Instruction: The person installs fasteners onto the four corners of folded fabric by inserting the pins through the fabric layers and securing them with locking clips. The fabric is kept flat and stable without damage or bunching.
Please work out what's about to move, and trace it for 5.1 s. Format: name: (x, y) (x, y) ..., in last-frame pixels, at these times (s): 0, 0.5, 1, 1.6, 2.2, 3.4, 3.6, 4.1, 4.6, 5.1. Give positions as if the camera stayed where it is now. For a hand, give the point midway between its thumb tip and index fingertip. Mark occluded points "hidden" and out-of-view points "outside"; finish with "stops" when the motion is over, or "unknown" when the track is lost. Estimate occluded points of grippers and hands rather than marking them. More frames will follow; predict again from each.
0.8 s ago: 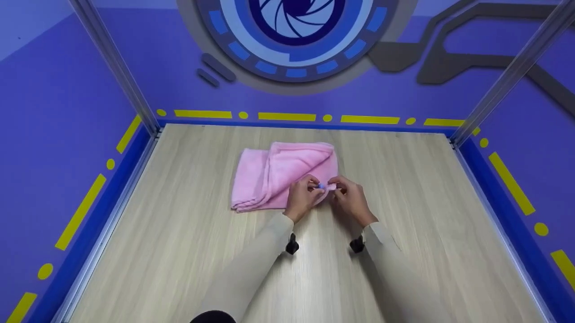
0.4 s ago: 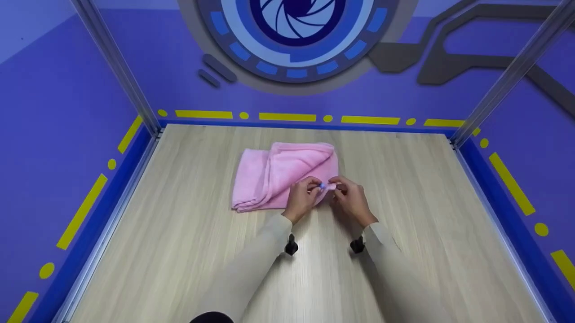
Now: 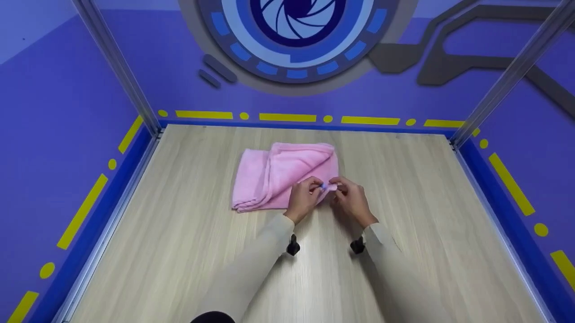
small blue fastener: (323, 187) (325, 188) (327, 190) (331, 198) stops
left hand: (326, 189) (326, 190) (323, 191) (308, 193) (289, 190) (236, 179) stops
right hand: (335, 190) (334, 191) (338, 195) (340, 206) (343, 208) (371, 187) stops

